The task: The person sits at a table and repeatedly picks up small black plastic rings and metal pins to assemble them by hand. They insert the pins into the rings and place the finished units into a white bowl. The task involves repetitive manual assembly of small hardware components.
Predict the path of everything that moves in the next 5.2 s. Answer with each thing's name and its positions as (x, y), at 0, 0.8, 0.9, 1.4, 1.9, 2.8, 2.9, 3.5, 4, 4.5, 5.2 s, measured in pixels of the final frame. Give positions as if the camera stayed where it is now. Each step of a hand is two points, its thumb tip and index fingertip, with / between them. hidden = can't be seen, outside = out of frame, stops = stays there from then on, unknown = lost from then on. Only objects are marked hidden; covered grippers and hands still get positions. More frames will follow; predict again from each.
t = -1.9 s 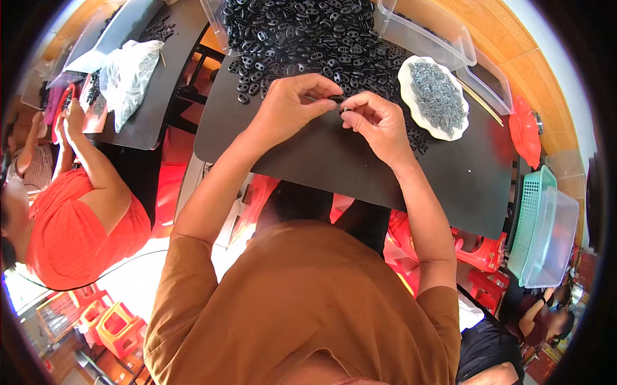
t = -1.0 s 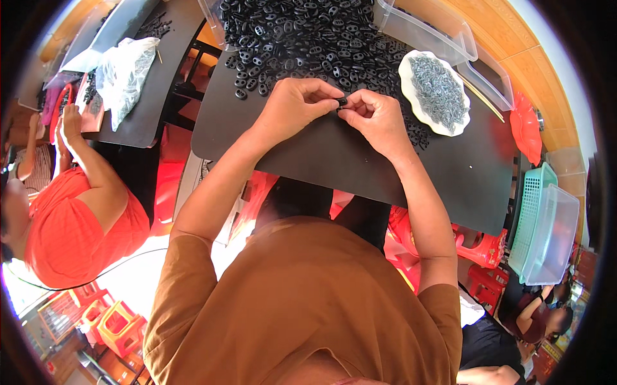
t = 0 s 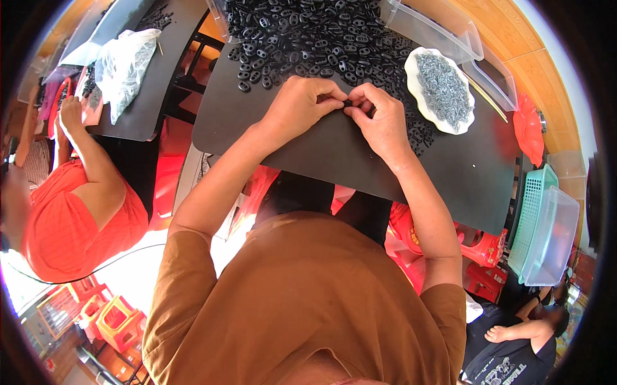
black oval plastic ring: (347, 103) (346, 105) (345, 105) (345, 106) (364, 85) hidden hidden hidden hidden hidden hidden
left hand: (338, 102)/(341, 96) (339, 102)/(342, 97) (339, 102)/(342, 97) (339, 106)/(339, 102) (330, 92)/(334, 87) (354, 83)/(360, 74) (360, 76)/(366, 68) (418, 92)/(420, 88) (421, 93)/(420, 91) (430, 97)/(426, 95) (422, 94)/(423, 93)
right hand: (350, 109)/(354, 97) (349, 109)/(355, 105) (350, 109)/(354, 105) (352, 110)/(353, 108) (372, 86)/(377, 85) (368, 101)/(372, 94) (367, 102)/(370, 95) (354, 112)/(353, 98) (352, 105)/(347, 90) (353, 114)/(345, 98) (365, 105)/(362, 92)

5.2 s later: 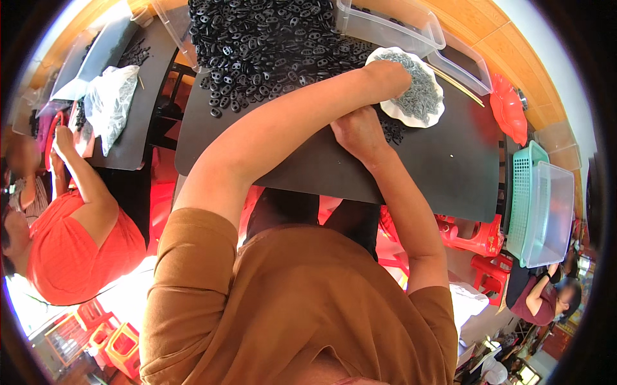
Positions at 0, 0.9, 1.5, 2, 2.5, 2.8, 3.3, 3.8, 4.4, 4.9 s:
small metal pin: hidden hidden hidden (398, 77) (331, 91) (333, 97) (334, 90) (337, 92) stops
left hand: (389, 94)/(390, 93) (392, 89)/(394, 90) (389, 91)/(391, 93) (390, 70)/(393, 74) (325, 94)/(327, 91) (329, 98)/(332, 96) (326, 88)/(330, 86) (328, 91)/(332, 89) (330, 92)/(334, 91) (333, 92)/(335, 93)
right hand: (330, 115)/(325, 102) (324, 130)/(320, 110) (330, 124)/(329, 106) (335, 109)/(326, 99) (339, 101)/(340, 95) (338, 100)/(337, 97) (337, 100)/(338, 91) (340, 98)/(346, 92) stops

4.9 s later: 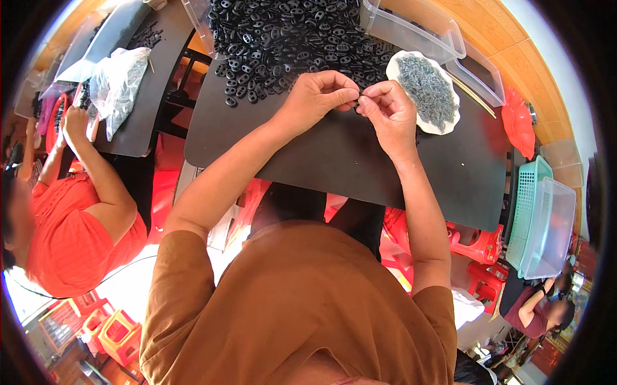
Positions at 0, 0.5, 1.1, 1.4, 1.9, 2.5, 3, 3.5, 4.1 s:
small black plastic insert: (358, 100) (361, 95) (359, 98) (342, 102) (342, 108) (360, 98) (354, 96) (347, 101) (351, 97)
black oval plastic ring: hidden hidden hidden hidden hidden (346, 104) (344, 94) (336, 92) (329, 91)
left hand: (355, 92)/(356, 92) (352, 85)/(356, 86) (352, 90)/(355, 92) (278, 81)/(278, 73) (286, 76)/(289, 69) (343, 108)/(345, 101) (344, 94)/(344, 86) (328, 92)/(335, 84) (327, 93)/(331, 86)
right hand: (361, 98)/(368, 96) (366, 92)/(370, 90) (364, 96)/(365, 92) (350, 104)/(348, 100) (348, 107)/(343, 104) (366, 96)/(363, 92) (360, 96)/(358, 93) (353, 102)/(351, 98) (358, 98)/(356, 95)

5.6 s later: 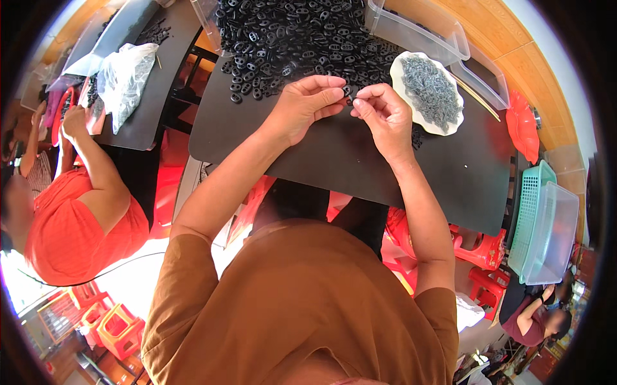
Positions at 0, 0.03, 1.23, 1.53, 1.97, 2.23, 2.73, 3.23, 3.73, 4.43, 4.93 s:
small black plastic insert: (352, 101) (352, 101) (348, 105) (347, 105) (349, 105) (350, 104) (352, 103) (351, 105) (350, 108) (343, 111) hidden
black oval plastic ring: (346, 91) (346, 91) (346, 95) (346, 97) (344, 93) (343, 90) (344, 93) (345, 94) (345, 96) (342, 104) (339, 108)
left hand: (337, 90)/(341, 83) (337, 90)/(341, 84) (337, 96)/(341, 89) (338, 100)/(340, 93) (337, 94)/(342, 86) (334, 89)/(341, 83) (335, 91)/(343, 86) (333, 93)/(342, 87) (337, 96)/(341, 89) (334, 106)/(338, 99) (331, 108)/(336, 102)
right hand: (356, 101)/(359, 98) (356, 102)/(358, 98) (353, 105)/(356, 102) (352, 107)/(355, 105) (354, 106)/(358, 104) (355, 103)/(359, 102) (356, 102)/(361, 101) (357, 103)/(361, 102) (355, 107)/(360, 107) (348, 109)/(351, 110) (341, 115)/(344, 104)

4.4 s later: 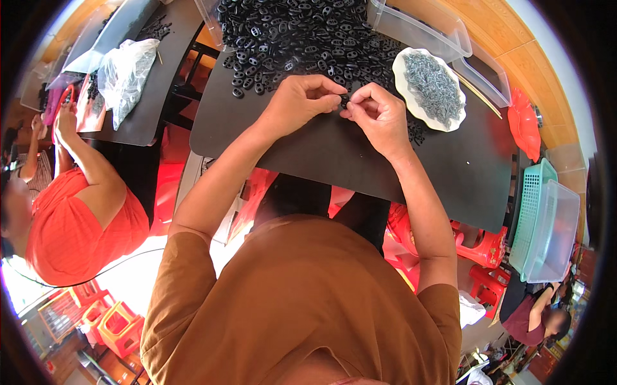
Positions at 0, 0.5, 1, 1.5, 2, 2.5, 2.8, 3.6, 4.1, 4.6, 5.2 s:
black oval plastic ring: (344, 99) (341, 103) (344, 109) (343, 108) (343, 110) (341, 112) (345, 103) hidden hidden hidden hidden
bunch of small black plastic inserts: (415, 131) (415, 131) (415, 131) (415, 131) (415, 131) (415, 131) (415, 131) (415, 131) (390, 114) (385, 113) (377, 118)
left hand: (336, 101)/(340, 94) (334, 104)/(338, 98) (339, 109)/(344, 104) (338, 110)/(339, 105) (337, 111)/(338, 107) (335, 113)/(336, 109) (327, 95)/(330, 91) (344, 132)/(361, 113) (404, 180)/(425, 169) (400, 157)/(414, 141) (382, 152)/(396, 145)
right hand: (351, 104)/(354, 105) (343, 110)/(346, 99) (345, 115)/(346, 106) (346, 113)/(348, 108) (347, 112)/(349, 109) (345, 114)/(351, 112) (351, 107)/(356, 104) (417, 55)/(421, 46) (460, 111)/(466, 104) (452, 112)/(456, 106) (457, 110)/(460, 106)

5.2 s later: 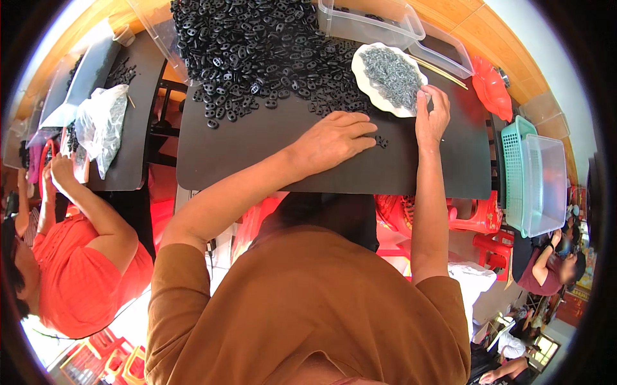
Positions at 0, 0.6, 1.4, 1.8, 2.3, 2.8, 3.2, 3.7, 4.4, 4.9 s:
black oval plastic ring: hidden hidden hidden (399, 88) (349, 83) (350, 77) stops
left hand: (358, 150)/(370, 141) (327, 137)/(331, 130) (333, 97)/(335, 88) (397, 95)/(396, 93) (347, 84)/(351, 80) (345, 77)/(347, 71) (347, 81)/(347, 72) stops
right hand: (422, 92)/(424, 88) (385, 150)/(390, 140) (374, 133)/(376, 128) (399, 116)/(401, 115) (390, 91)/(387, 87) (390, 93)/(391, 91) (392, 92)/(394, 89) (393, 88)/(388, 81) (393, 86)/(393, 83) (392, 87)/(388, 82)

